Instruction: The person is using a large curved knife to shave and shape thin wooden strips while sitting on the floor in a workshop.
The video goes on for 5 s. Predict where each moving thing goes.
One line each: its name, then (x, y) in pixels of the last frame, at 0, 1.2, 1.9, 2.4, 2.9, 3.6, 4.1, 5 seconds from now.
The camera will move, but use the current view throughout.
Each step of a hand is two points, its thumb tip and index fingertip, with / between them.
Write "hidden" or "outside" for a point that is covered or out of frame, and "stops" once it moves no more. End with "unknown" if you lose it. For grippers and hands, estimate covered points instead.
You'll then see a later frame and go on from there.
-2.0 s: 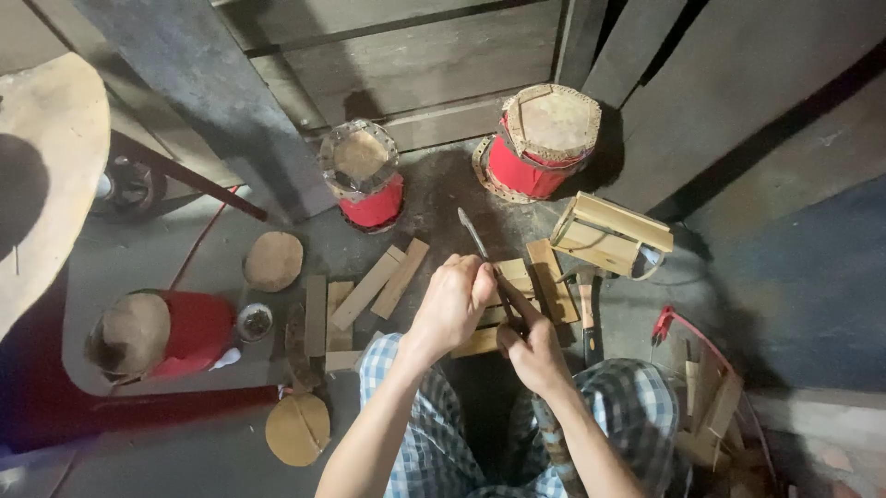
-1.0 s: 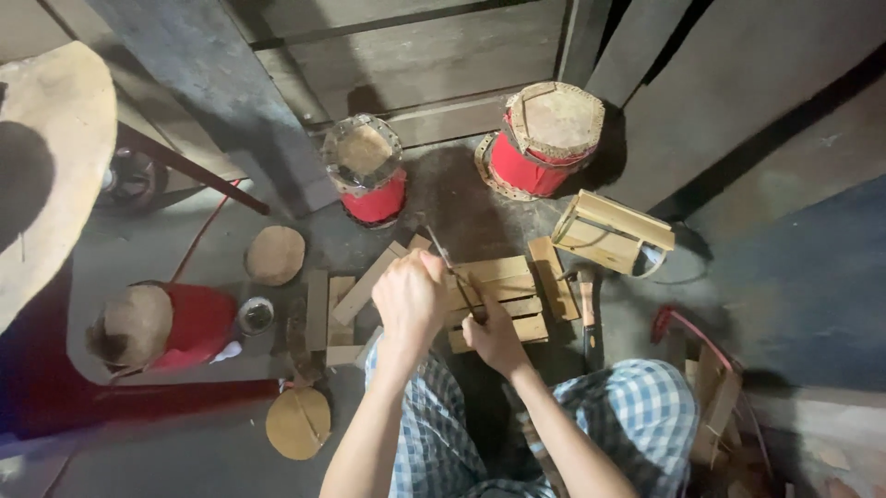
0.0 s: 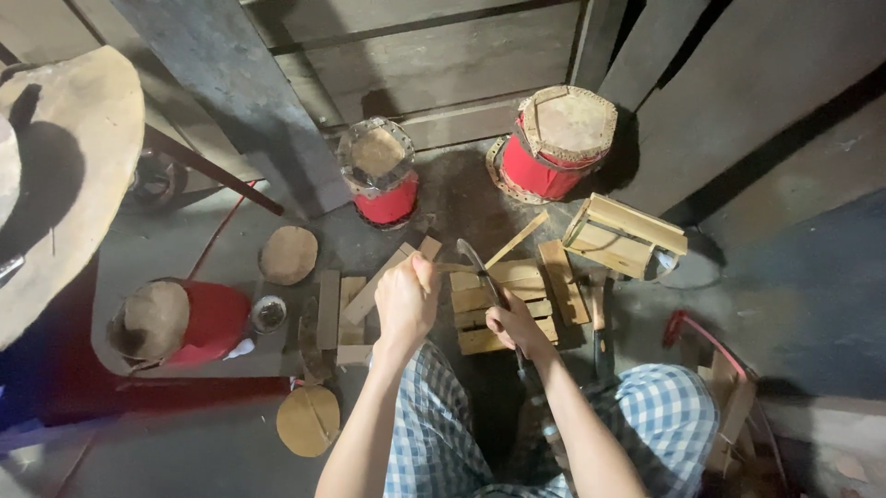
large curved knife: (512, 332) (513, 354) (516, 341) (515, 340) (510, 336) (508, 340) (504, 344) (501, 341)
thin greenish bamboo strip: (464, 268) (476, 273) (487, 256) (492, 261) (483, 253) (480, 264) (470, 265) (469, 257)
left hand: (415, 260)/(425, 287) (456, 245)/(456, 271) (463, 245)/(464, 273) (462, 233)/(462, 263) (446, 235)/(449, 266) (432, 232)/(438, 262) (419, 235)/(427, 266) (468, 249)/(430, 229)
right hand: (489, 317)/(481, 296) (496, 331)/(493, 344) stops

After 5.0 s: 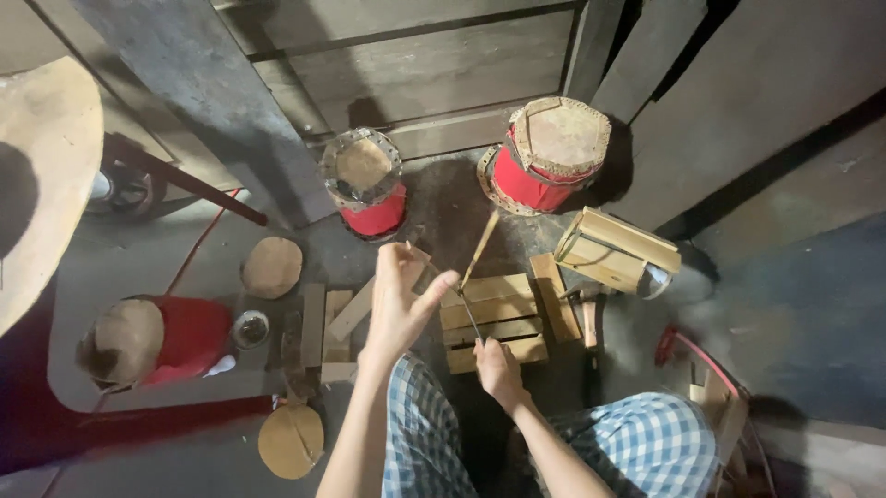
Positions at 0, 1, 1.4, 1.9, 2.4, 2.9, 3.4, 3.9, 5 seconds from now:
large curved knife: (490, 360) (485, 355) (500, 353) (488, 357) (478, 367) (504, 352) (469, 369) (540, 347) (521, 396)
thin greenish bamboo strip: (454, 284) (438, 291) (426, 290) (437, 296) (425, 297) (403, 301) (400, 301) (340, 293) (440, 282)
left hand: (453, 276)/(414, 253) (369, 267)/(412, 292) (350, 273)/(395, 301) (397, 280)/(436, 307) (382, 281)/(411, 302) (317, 300)/(367, 318) (339, 294)/(389, 316) (221, 296)/(274, 320) (356, 226)/(369, 251)
right hand: (480, 338)/(476, 360) (470, 336)/(473, 349) (476, 329)/(477, 352) (481, 347)/(486, 335) (476, 355)/(480, 344) (487, 332)/(490, 349) (445, 357)/(453, 374) (528, 325)/(519, 338) (552, 335)/(552, 326)

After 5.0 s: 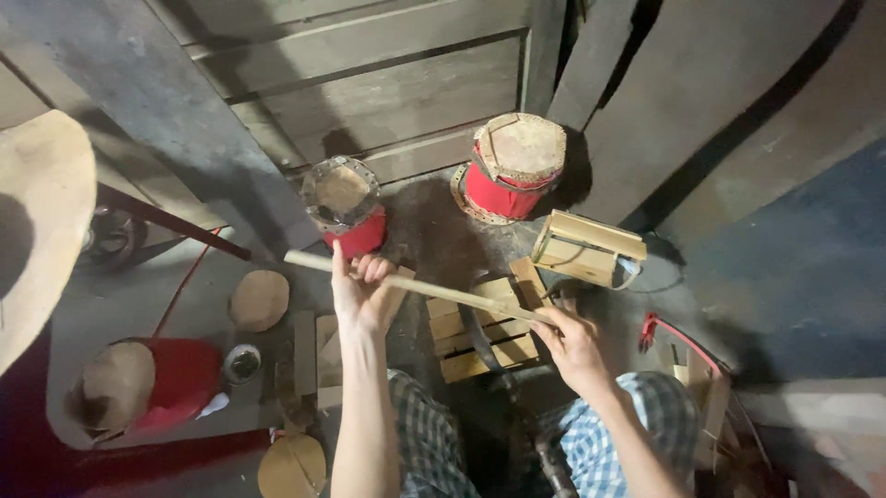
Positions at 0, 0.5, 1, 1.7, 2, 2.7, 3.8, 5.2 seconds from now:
large curved knife: (509, 390) (509, 390) (509, 390) (509, 390) (509, 390) (509, 390) (514, 370) (540, 327)
thin greenish bamboo strip: (422, 288) (420, 215) (427, 235) (425, 224) (440, 232) (481, 261) (441, 250) (454, 249)
thin pale bamboo strip: hidden (421, 179) (524, 163) (700, 319) (686, 341) stops
left hand: (337, 244)/(351, 267) (454, 260)/(452, 249) (446, 258)/(452, 249) (443, 262)/(442, 258) (459, 264)/(458, 258) (472, 279)/(476, 275) (428, 249)/(426, 233) (462, 262)/(463, 251)
right hand: (532, 325)/(531, 317) (486, 311)/(472, 321) (557, 300)/(543, 291) (714, 469)/(707, 471) (756, 473)/(748, 458) (528, 251)/(536, 210) (491, 315)/(515, 308) (517, 301)/(492, 296)

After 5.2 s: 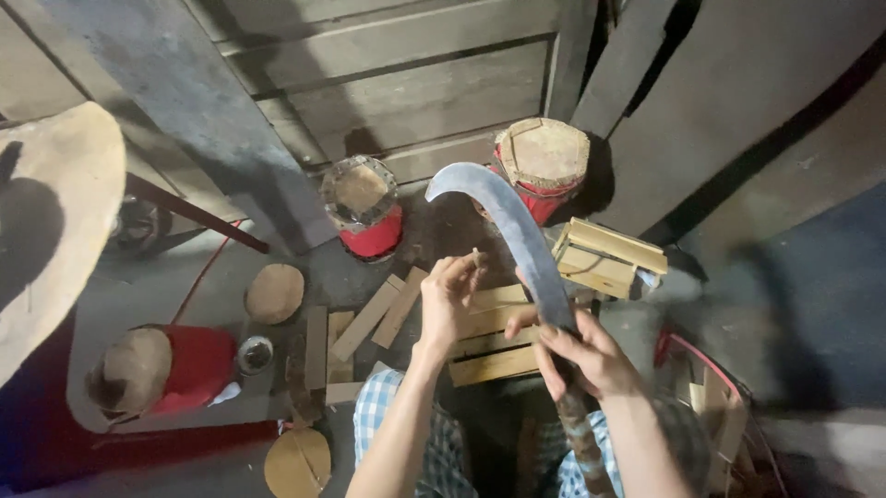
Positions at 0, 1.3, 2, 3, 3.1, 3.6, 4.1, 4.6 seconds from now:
large curved knife: (563, 353) (545, 351) (545, 353) (544, 361) (542, 361) (545, 363) (539, 365) (545, 356)
thin greenish bamboo strip: (475, 257) (492, 268) (494, 270) (492, 277) (494, 279) stops
left hand: (481, 271)/(483, 260) (494, 281)/(498, 267) (497, 281)/(500, 267) (491, 284)/(496, 273) (492, 285)/(499, 274) (497, 291)/(500, 281) (490, 294)/(485, 303) (485, 298)/(491, 281)
right hand: (539, 320)/(513, 312) (530, 294)/(502, 260) (527, 299)/(501, 264) (525, 317)/(498, 286) (523, 315)/(499, 283) (530, 323)/(503, 284) (522, 323)/(501, 285) (531, 319)/(505, 280)

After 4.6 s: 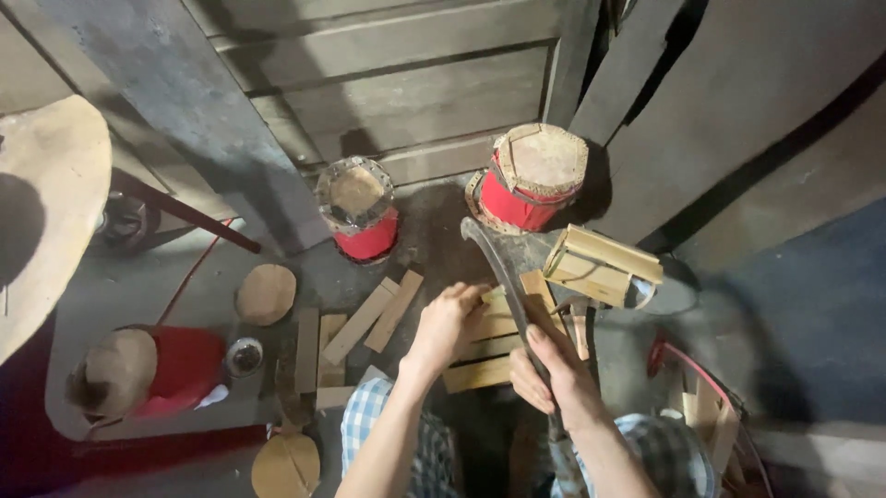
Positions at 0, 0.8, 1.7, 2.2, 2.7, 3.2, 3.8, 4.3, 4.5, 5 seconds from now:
large curved knife: (543, 369) (491, 378) (524, 359) (493, 368) (506, 361) (497, 366) (511, 360) (596, 385) (614, 393) (582, 359)
thin greenish bamboo strip: (491, 295) (441, 310) (472, 294) (458, 307) (478, 288) (474, 302) (422, 301) (543, 320) (572, 319) (568, 282)
left hand: (482, 308)/(489, 290) (443, 298)/(440, 317) (442, 289)/(455, 302) (437, 292)/(446, 303) (440, 292)/(450, 300) (437, 293)/(444, 300) (357, 309)/(361, 328) (357, 348)/(370, 362) (385, 344)/(395, 346) (500, 321)/(494, 309)
right hand: (530, 333)/(505, 292) (457, 360)/(442, 306) (488, 334)/(489, 288) (467, 351)/(460, 297) (481, 347)/(466, 313) (471, 348)/(471, 306) (492, 340)/(475, 329) (589, 355)/(547, 306) (598, 330)/(613, 376) (551, 310)/(573, 346)

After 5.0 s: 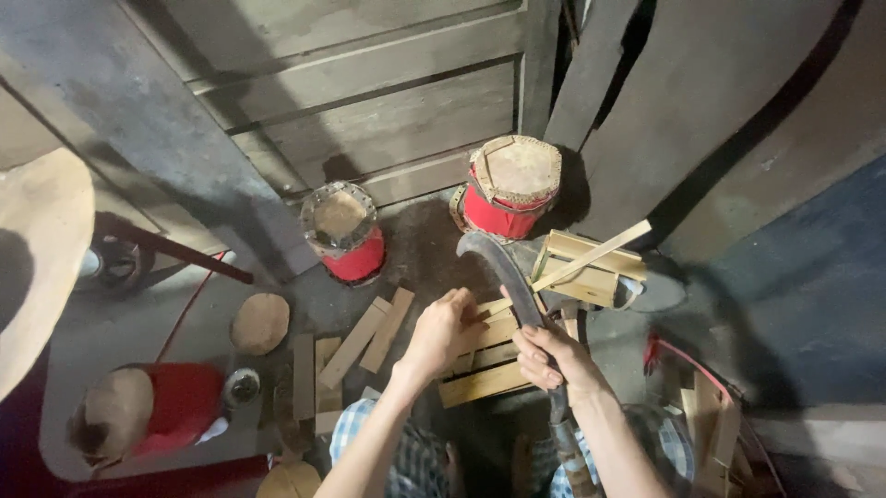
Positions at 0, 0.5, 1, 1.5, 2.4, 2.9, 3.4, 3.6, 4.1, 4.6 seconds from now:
large curved knife: (550, 357) (542, 345) (513, 346) (509, 359) (500, 358) (504, 359) (504, 360) (505, 358) (508, 355) (517, 359)
thin greenish bamboo strip: (543, 284) (500, 277) (468, 289) (451, 286) (458, 290) (461, 290) (463, 292) (464, 292) (467, 293) (474, 295)
left hand: (481, 328)/(473, 317) (476, 317)/(474, 315) (479, 311)/(471, 294) (445, 286)/(452, 294) (454, 286)/(456, 302) (456, 287)/(460, 308) (458, 289)/(456, 312) (458, 291)/(458, 311) (460, 299)/(476, 300) (465, 301)/(480, 301)
right hand: (517, 312)/(541, 346) (514, 314)/(511, 258) (479, 322)/(471, 278) (495, 315)/(456, 283) (481, 318)/(456, 287) (485, 316)/(456, 293) (487, 320)/(458, 294) (490, 318)/(456, 295) (491, 315)/(461, 293) (506, 325)/(474, 293)

